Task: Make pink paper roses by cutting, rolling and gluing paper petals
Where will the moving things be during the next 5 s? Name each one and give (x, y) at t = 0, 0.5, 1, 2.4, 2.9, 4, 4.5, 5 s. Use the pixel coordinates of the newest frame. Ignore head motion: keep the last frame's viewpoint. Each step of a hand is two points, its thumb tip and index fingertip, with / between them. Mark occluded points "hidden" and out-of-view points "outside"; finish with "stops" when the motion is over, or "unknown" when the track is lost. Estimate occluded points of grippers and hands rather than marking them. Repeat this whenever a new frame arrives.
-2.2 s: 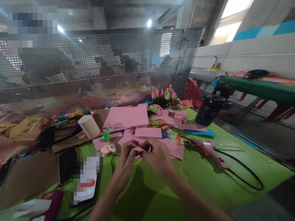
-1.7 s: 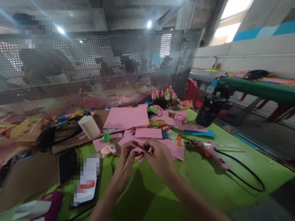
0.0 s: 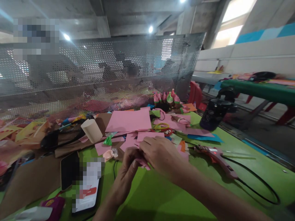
pink paper rose: (140, 158) (140, 159) (139, 159) (130, 150) (134, 152) (134, 150) (135, 155) (137, 153)
left hand: (137, 158)/(143, 159) (138, 157)/(143, 159) (139, 158)/(143, 161) (122, 147)/(128, 147) (132, 148)/(132, 147) (134, 151)/(134, 145) (137, 166)/(136, 147) (141, 159)/(138, 147)
right hand: (144, 154)/(145, 155) (141, 152)/(143, 154) (141, 151)/(141, 150) (137, 149)/(134, 148) (136, 146)/(134, 146) (137, 150)/(138, 143) (139, 148)/(138, 146) (141, 146)/(139, 145)

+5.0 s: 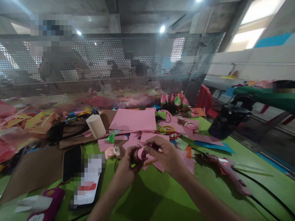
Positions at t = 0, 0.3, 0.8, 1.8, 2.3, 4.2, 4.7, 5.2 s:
pink paper rose: (140, 155) (141, 157) (142, 156) (136, 147) (136, 147) (135, 153) stops
left hand: (143, 161)/(142, 148) (145, 163)/(145, 153) (149, 164)/(145, 155) (143, 159)/(138, 151) (145, 158)/(140, 151) (134, 149)/(140, 153) (133, 149)/(140, 151) (130, 148)/(136, 160)
right hand: (145, 147)/(144, 147) (146, 148)/(145, 150) (146, 146)/(144, 143) (140, 159)/(138, 158) (143, 153)/(140, 150) (144, 153)/(139, 155) (145, 153)/(140, 153) (144, 153)/(139, 152)

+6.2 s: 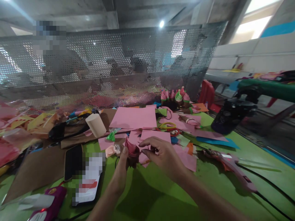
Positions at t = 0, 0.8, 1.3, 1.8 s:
pink hot glue gun: (230, 164) (237, 169) (246, 164) (189, 155)
right hand: (144, 150)/(139, 147) (235, 164)/(237, 162) (244, 172)/(241, 165) (186, 157)/(180, 163)

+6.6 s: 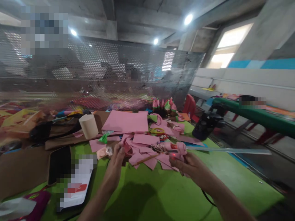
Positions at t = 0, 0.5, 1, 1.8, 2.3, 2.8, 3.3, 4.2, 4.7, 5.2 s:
pink paper rose: (127, 148) hidden hidden (132, 152) (135, 154) stops
pink hot glue gun: (177, 151) (212, 166) stops
right hand: (168, 156)/(175, 166) (207, 165)/(212, 177) (164, 162)/(159, 162) (139, 157)/(134, 157) (143, 159)/(138, 161) (146, 161)/(138, 160) (147, 160)/(140, 159) (147, 162)/(138, 159) (148, 160)/(139, 159) (148, 160)/(140, 160)

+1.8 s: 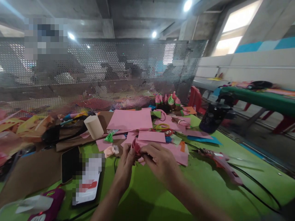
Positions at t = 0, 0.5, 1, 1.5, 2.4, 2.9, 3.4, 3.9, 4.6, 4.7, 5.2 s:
left hand: (133, 147)/(137, 151) (136, 150)/(139, 152) (136, 152)/(141, 156) (136, 153)/(141, 156) stops
right hand: (145, 154)/(140, 155) (149, 156)/(144, 158) (152, 158)/(144, 157) (153, 157)/(145, 156) (152, 159)/(143, 156) (154, 157)/(145, 156) stops

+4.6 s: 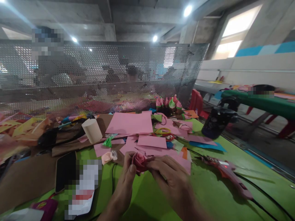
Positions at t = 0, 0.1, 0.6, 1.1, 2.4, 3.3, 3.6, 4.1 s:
right hand: (152, 166)/(146, 167) (152, 166)/(146, 167) (152, 166)/(145, 166) (151, 165)/(145, 166) (150, 169)/(142, 169) (152, 164)/(146, 166) (152, 161)/(148, 161) (151, 162)/(143, 160)

